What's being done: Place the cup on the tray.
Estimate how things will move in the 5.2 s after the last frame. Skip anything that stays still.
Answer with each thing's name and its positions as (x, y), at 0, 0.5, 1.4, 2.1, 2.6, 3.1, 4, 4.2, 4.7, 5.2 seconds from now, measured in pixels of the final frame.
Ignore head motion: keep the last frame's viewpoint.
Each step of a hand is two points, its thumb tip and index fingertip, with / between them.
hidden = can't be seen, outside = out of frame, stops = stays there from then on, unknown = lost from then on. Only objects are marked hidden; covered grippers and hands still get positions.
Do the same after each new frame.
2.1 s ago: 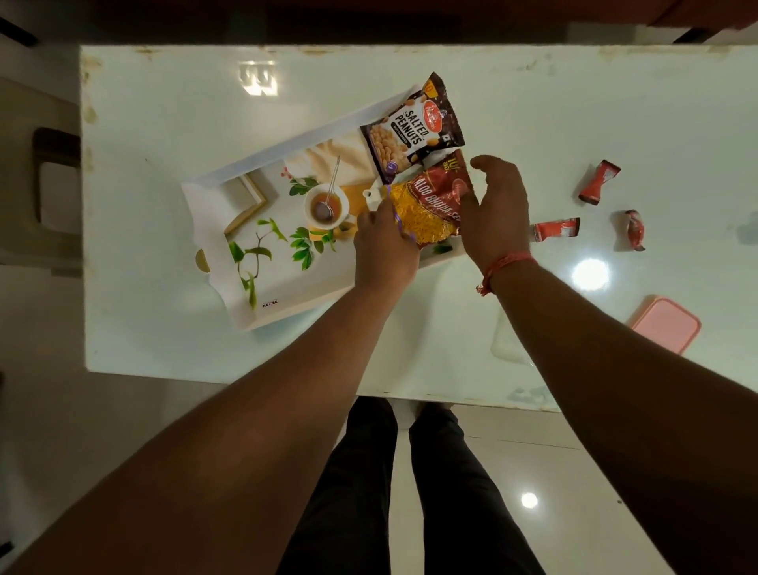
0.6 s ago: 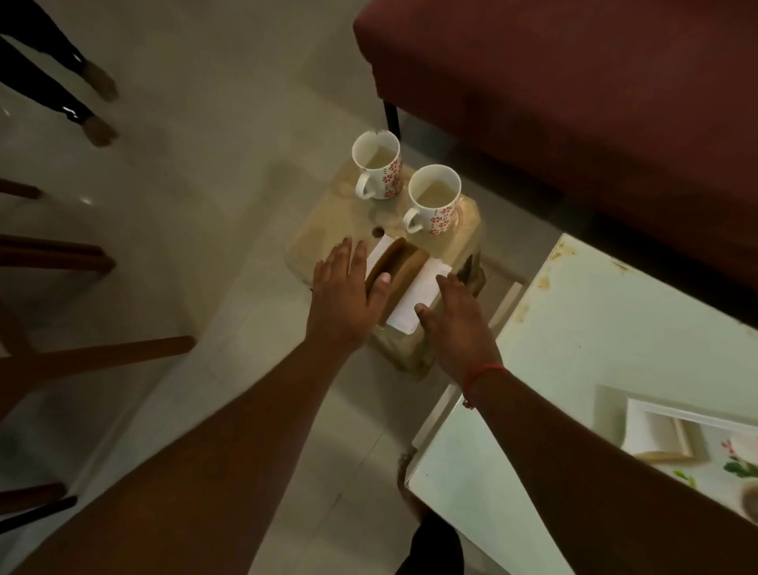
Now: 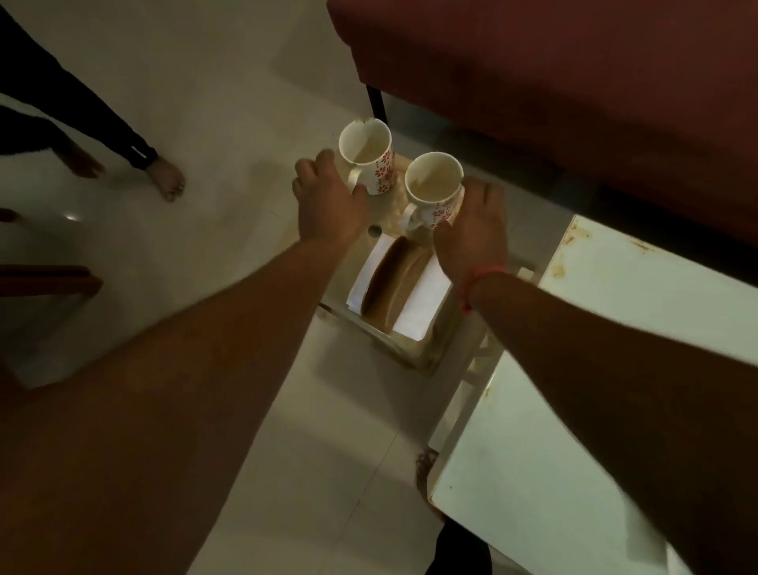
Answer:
white mug with red flowers: (367, 154) (380, 162) outside outside outside outside outside outside stops
white mug with red flowers: (432, 187) (429, 206) outside outside outside outside outside stops
left hand: (360, 184)/(330, 154) (392, 176)/(384, 124) outside outside outside outside outside outside outside (513, 354)/(511, 324)
right hand: (434, 221)/(462, 181) (429, 217)/(403, 168) outside outside outside outside outside outside outside (562, 386)/(576, 334)

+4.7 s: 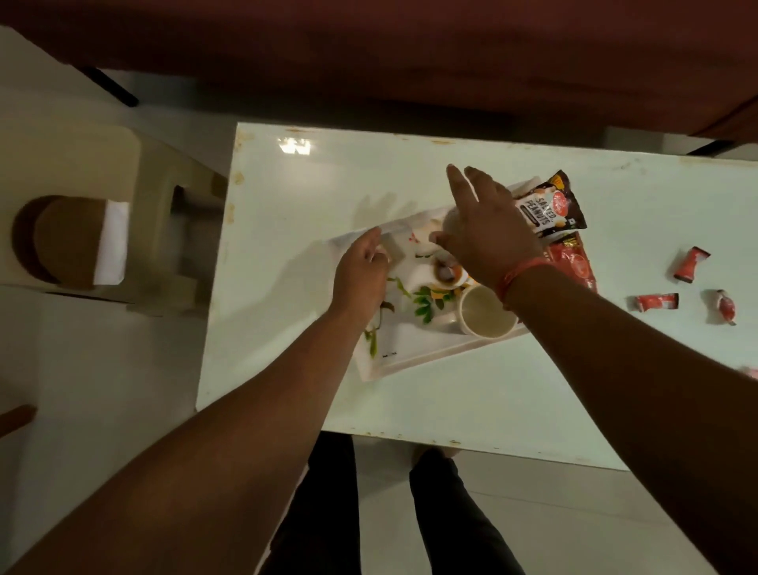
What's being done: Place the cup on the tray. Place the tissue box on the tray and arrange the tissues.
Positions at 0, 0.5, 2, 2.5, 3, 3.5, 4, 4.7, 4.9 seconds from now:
brown wooden tissue holder: (59, 242) (59, 242) (260, 265) (369, 289) (377, 295) (373, 284) stops
stack of white tissues: (111, 243) (111, 243) (111, 243) (111, 243) (111, 243) (111, 243) (100, 237) (193, 326) (259, 352)
left hand: (379, 254)/(377, 226) (135, 255)/(136, 232) (214, 266)/(233, 252) (347, 289)/(369, 284) (340, 292)/(355, 282) (168, 287)/(186, 283) (76, 279)/(60, 256) (141, 325)/(176, 326) (212, 344)/(233, 338)
right hand: (434, 235)/(451, 175) (174, 264)/(188, 218) (233, 298)/(230, 266) (358, 321)/(357, 297) (371, 331)/(396, 276) (248, 296)/(246, 244) (86, 245)/(119, 241) (196, 327)/(181, 316) (274, 349)/(260, 342)

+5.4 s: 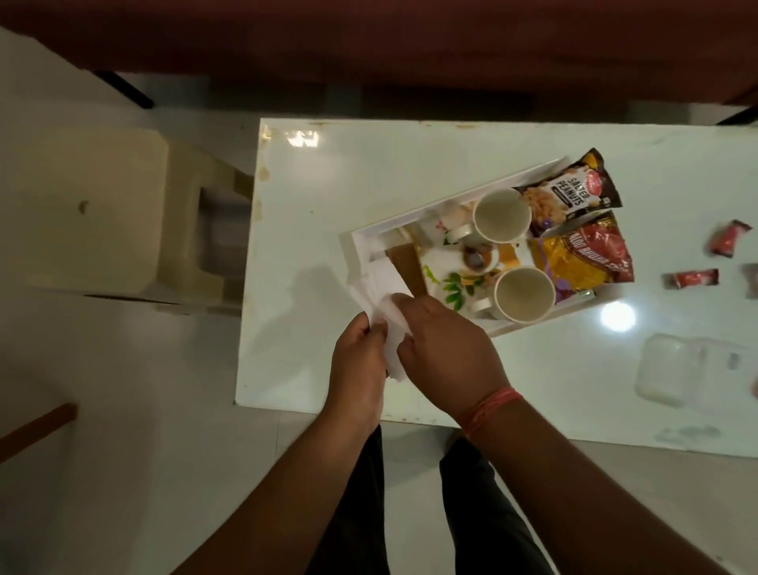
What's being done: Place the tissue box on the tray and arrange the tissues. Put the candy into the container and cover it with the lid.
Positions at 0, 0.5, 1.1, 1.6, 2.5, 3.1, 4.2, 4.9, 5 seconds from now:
brown wooden tissue holder: (406, 269) (406, 269) (406, 269) (406, 274) (413, 292) (413, 292) (413, 292) (418, 290) (420, 289)
stack of white tissues: (384, 302) (411, 294) (384, 287) (391, 288) (410, 281) (415, 291) (415, 283) stops
left hand: (380, 324)/(400, 312) (393, 302)/(421, 305) (372, 294)/(410, 299) (364, 291)/(409, 282) (392, 245)/(399, 226) (395, 243)/(400, 230) (363, 276)/(379, 276) (353, 277)/(372, 283) (353, 276)/(369, 283)
right hand: (403, 334)/(392, 293) (417, 335)/(409, 292) (379, 342)/(372, 295) (395, 325)/(398, 283) (423, 319)/(426, 306) (426, 330)/(433, 322) (439, 279)/(460, 237) (602, 191)/(591, 220) (610, 186)/(591, 222)

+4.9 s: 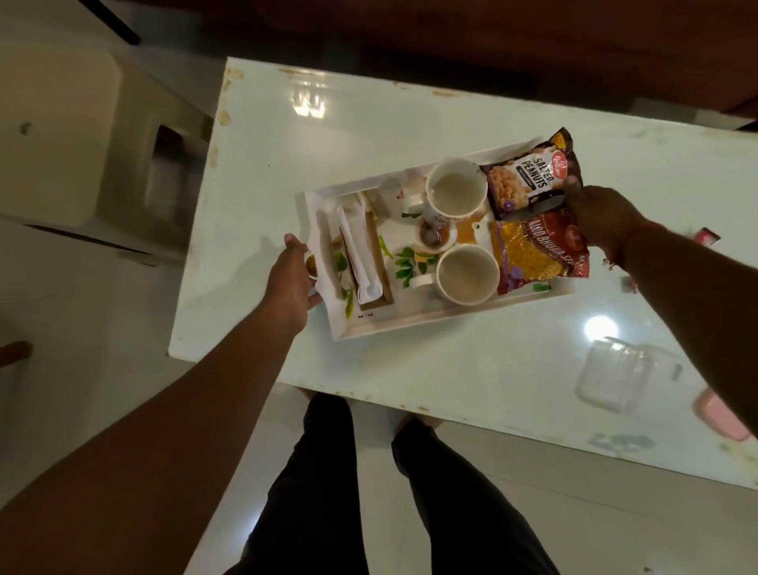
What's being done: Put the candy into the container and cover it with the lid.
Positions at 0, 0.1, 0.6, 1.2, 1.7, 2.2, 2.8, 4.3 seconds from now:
red and yellow snack packet: (541, 248) (542, 249) (544, 281) (539, 290) stops
salted peanuts packet: (532, 177) (532, 176) (553, 210) (559, 220) stops
white mug with red flowers: (454, 192) (455, 192) (474, 201) (481, 202) (481, 204) (475, 205) stops
white mug with red flowers: (465, 274) (466, 275) (462, 285) (459, 284) (459, 286) (453, 285) stops
brown wooden tissue holder: (364, 258) (366, 258) (370, 245) (373, 235) (372, 238) (385, 240) stops
stack of white tissues: (359, 249) (360, 250) (367, 234) (370, 224) (368, 227) (379, 233) stops
red wrapped candy: (657, 284) (657, 284) (657, 284) (657, 284) (657, 284) (657, 284) (665, 284) (670, 396)
red wrapped candy: hidden hidden (730, 297) (730, 297) (730, 297) (730, 297) (742, 299) (662, 396)
red wrapped candy: (705, 238) (705, 238) (705, 238) (705, 238) (705, 238) (705, 238) (705, 238) (685, 260)
left hand: (293, 235)/(317, 246) (294, 234)/(315, 246) (305, 196)/(324, 216) (311, 181)/(327, 202) (309, 183)/(325, 205) (457, 152)/(452, 127) (658, 300)/(671, 274) (642, 362)/(642, 339)
right hand: (566, 175)/(556, 209) (574, 170)/(555, 210) (596, 208)/(560, 242) (600, 225)/(562, 257) (600, 226)/(567, 257) (614, 268)/(626, 271) (745, 307)/(757, 288) (696, 266)/(691, 248)

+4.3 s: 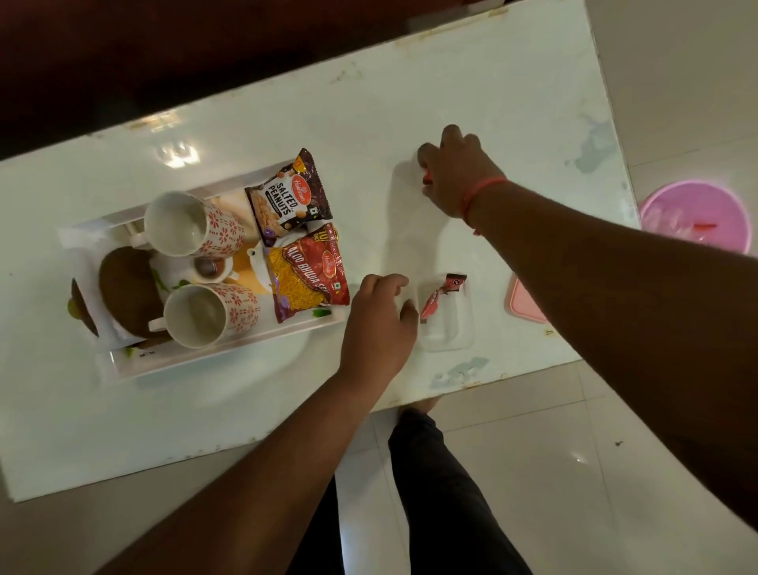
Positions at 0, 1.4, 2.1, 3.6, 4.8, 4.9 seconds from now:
red wrapped candy: (428, 178) (437, 352) (437, 352) hidden hidden hidden
clear plastic container: (443, 313) (438, 335) (434, 335) (435, 340) (433, 330) (432, 330)
pink plastic lid: (527, 301) (527, 301) (535, 275) (436, 334) (433, 324) (432, 324)
left hand: (411, 299)/(407, 276) (414, 313)/(411, 298) (394, 295)/(400, 283) (417, 322)/(413, 316) (415, 305)/(411, 313) (415, 305)/(411, 313)
right hand: (435, 180)/(429, 164) (468, 326)/(459, 314) (510, 292)/(551, 262) (468, 319)/(469, 281) (456, 309)/(455, 278) (453, 307)/(452, 280)

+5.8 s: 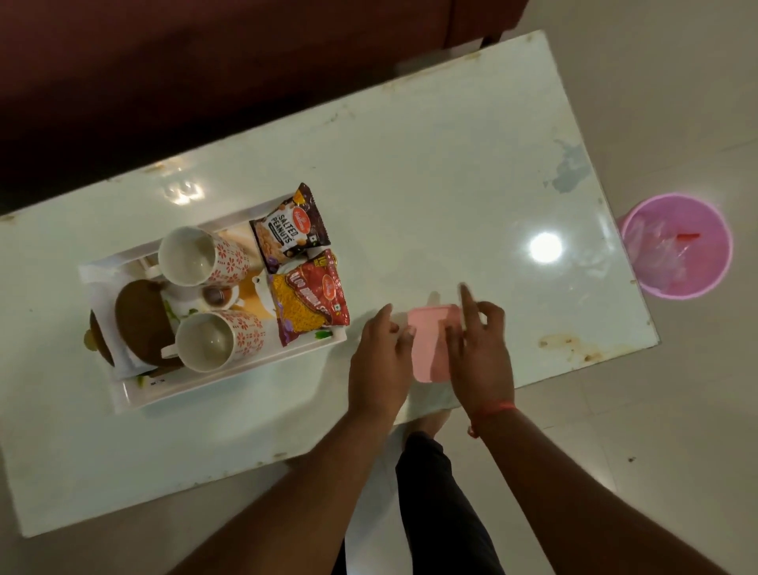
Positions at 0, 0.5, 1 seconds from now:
clear plastic container: (434, 347) (411, 267) (403, 245)
pink plastic lid: (434, 343) (411, 262) (403, 240)
left hand: (410, 325)/(392, 304) (385, 256)/(388, 262) (382, 236)/(376, 238)
right hand: (454, 320)/(466, 285) (435, 245)/(430, 237) (430, 226)/(421, 226)

